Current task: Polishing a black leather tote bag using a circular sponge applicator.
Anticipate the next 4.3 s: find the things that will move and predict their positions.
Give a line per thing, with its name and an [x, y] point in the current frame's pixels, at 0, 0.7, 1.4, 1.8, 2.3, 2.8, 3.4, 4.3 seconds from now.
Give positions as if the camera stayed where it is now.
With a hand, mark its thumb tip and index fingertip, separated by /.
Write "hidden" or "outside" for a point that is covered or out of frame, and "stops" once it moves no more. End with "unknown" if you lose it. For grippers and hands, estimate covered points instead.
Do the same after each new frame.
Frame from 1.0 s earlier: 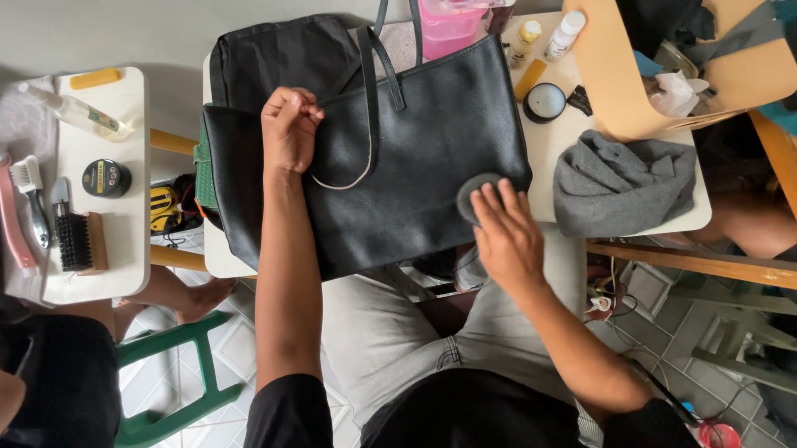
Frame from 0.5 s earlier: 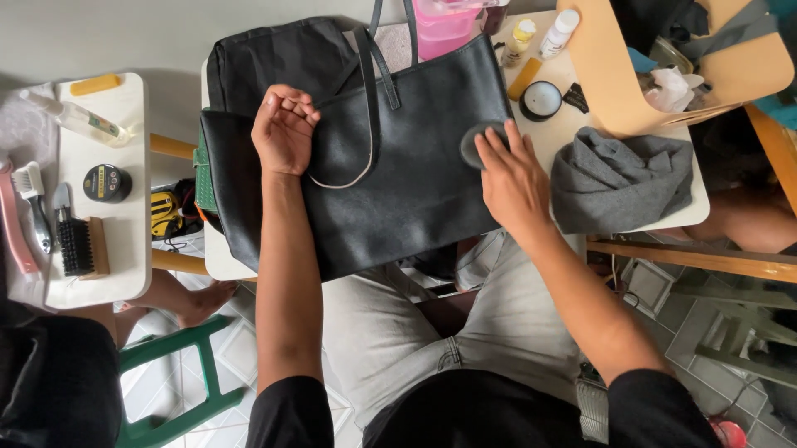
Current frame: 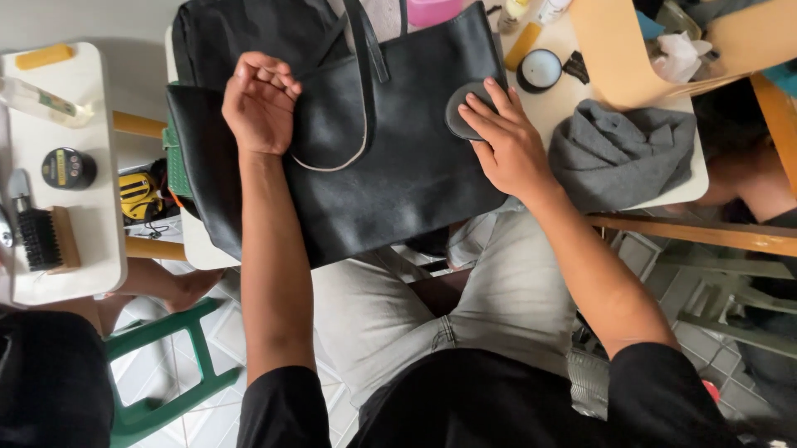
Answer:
round dark sponge applicator: [472, 111] [429, 194] [349, 217] [305, 241] [231, 161] [224, 225] [199, 126] [259, 142]
black leather tote bag: [355, 147] [353, 148] [363, 146] [354, 145] [357, 139] [358, 141] [371, 143] [365, 138]
left hand: [246, 67]/[269, 68] [243, 68]/[266, 69] [180, 85]/[196, 81] [141, 223]/[166, 169] [159, 220]/[169, 167] [120, 262]/[172, 171] [219, 214]/[184, 173] [217, 213]/[185, 168]
right hand: [477, 131]/[461, 108] [445, 211]/[421, 198] [353, 264]/[327, 231] [333, 312]/[284, 258] [217, 244]/[206, 147] [248, 321]/[197, 230] [177, 209]/[180, 109] [238, 218]/[243, 121]

